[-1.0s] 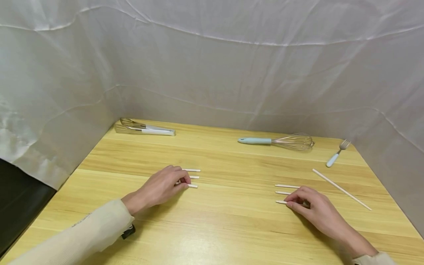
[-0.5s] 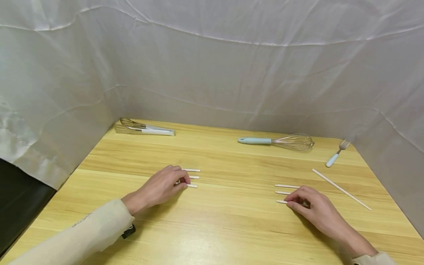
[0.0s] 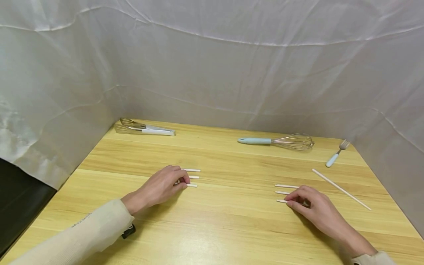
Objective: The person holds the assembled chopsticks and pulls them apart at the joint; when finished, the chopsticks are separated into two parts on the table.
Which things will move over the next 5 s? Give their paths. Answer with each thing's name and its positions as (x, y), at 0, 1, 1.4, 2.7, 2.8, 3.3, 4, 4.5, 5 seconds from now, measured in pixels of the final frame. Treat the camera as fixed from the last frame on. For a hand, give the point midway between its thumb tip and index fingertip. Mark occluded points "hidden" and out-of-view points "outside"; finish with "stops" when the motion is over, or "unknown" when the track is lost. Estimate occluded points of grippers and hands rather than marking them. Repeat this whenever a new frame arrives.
white chopstick handle half: (326, 179) (326, 179) (326, 179) (322, 178) (321, 175) (290, 174) (247, 184) (232, 193) (227, 192)
white chopstick tip half: (356, 199) (356, 199) (356, 199) (350, 192) (349, 191) (318, 184) (277, 190) (260, 196) (256, 196)
left hand: (188, 186) (184, 185) (184, 185) (184, 185) (184, 185) (187, 183) (218, 183) (234, 193) (235, 193)
right hand: (288, 201) (301, 191) (333, 179) (343, 187) (340, 186) (314, 182) (272, 190) (252, 196) (247, 195)

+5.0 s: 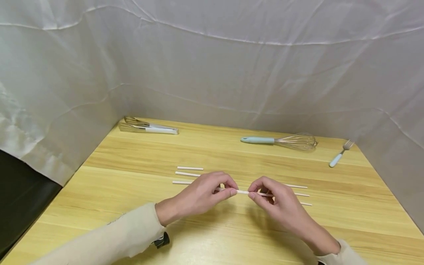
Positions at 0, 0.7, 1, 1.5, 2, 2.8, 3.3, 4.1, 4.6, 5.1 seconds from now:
white chopstick handle half: (231, 191) (229, 190) (229, 191) (229, 193) (230, 194) (229, 193) (230, 193) (189, 171) (185, 181) (184, 185)
white chopstick tip half: (259, 194) (258, 194) (258, 195) (259, 197) (259, 198) (258, 197) (258, 197) (298, 192) (303, 206) (301, 215)
left hand: (238, 192) (237, 193) (236, 193) (236, 195) (237, 196) (235, 195) (235, 196) (197, 173) (191, 182) (191, 187)
right hand: (250, 194) (249, 195) (249, 196) (251, 199) (253, 201) (252, 200) (253, 201) (293, 192) (297, 208) (295, 215)

